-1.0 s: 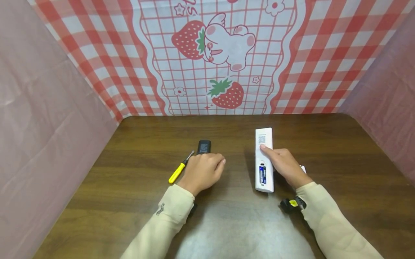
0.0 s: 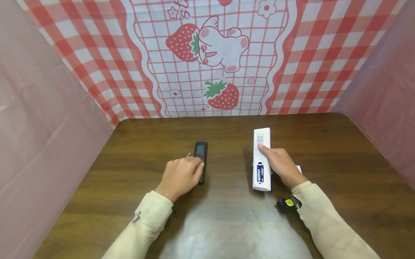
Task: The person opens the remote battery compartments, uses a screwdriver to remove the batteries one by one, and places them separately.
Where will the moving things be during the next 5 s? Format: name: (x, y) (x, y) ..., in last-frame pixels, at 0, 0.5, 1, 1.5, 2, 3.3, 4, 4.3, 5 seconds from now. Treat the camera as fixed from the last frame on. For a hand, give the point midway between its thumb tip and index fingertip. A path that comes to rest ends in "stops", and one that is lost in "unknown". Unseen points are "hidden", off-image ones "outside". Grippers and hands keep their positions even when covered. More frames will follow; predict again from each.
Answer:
yellow-handled screwdriver: (189, 155) (189, 155) (189, 155) (189, 155) (183, 166) (186, 166) (187, 166) (187, 163) (189, 160)
blue and silver battery: (262, 173) (268, 170) (273, 168) (273, 168) (272, 169) stops
left hand: (205, 164) (194, 162) (185, 162) (183, 166) (184, 168) (184, 170) (183, 169) (182, 168) (185, 163)
right hand: (261, 151) (264, 145) (267, 141) (267, 140) (266, 140) (265, 142) stops

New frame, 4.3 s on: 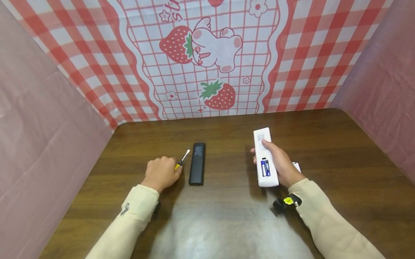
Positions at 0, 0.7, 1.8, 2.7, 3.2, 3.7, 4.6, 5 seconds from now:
yellow-handled screwdriver: (178, 165) (180, 162) (182, 156) (188, 155) (193, 157) (198, 158) (204, 161) (207, 162)
left hand: (180, 169) (182, 165) (183, 161) (192, 157) (196, 160) (201, 160) (207, 162) (209, 163)

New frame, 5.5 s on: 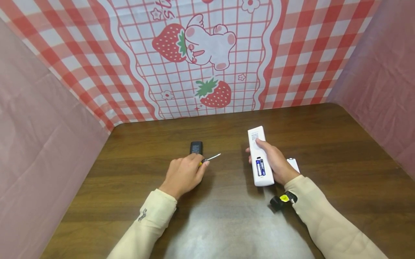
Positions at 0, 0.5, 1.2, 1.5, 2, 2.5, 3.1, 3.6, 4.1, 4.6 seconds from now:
yellow-handled screwdriver: (202, 163) (206, 164) (213, 165) (215, 166) (221, 169) (227, 170) (235, 173) (242, 175) (246, 177) (247, 176)
left hand: (208, 163) (212, 165) (218, 167) (220, 168) (225, 170) (232, 171) (239, 175) (245, 176) (249, 177) (249, 176)

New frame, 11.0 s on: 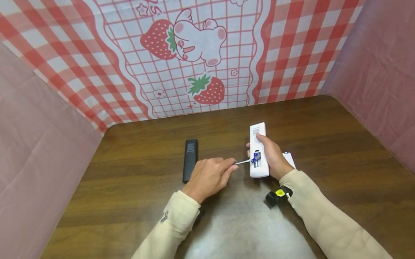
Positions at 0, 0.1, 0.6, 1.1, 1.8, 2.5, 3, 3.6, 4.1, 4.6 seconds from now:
yellow-handled screwdriver: (236, 163) (236, 163) (234, 161) (232, 160) (230, 162) (228, 161) (227, 161) (227, 162) (226, 163) (224, 164)
blue and silver battery: (255, 158) (255, 158) (254, 156) (252, 156) (214, 151) stops

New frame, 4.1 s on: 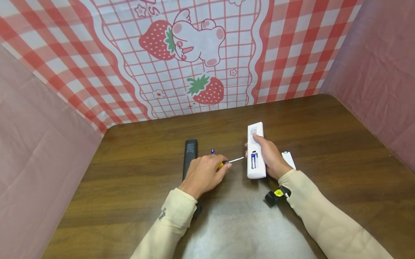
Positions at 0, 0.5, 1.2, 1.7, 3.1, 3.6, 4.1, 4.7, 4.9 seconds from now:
yellow-handled screwdriver: (225, 163) (223, 164) (225, 159) (230, 158) (231, 157) (234, 157) stops
left hand: (232, 163) (232, 164) (233, 159) (235, 159) (236, 158) (238, 158) stops

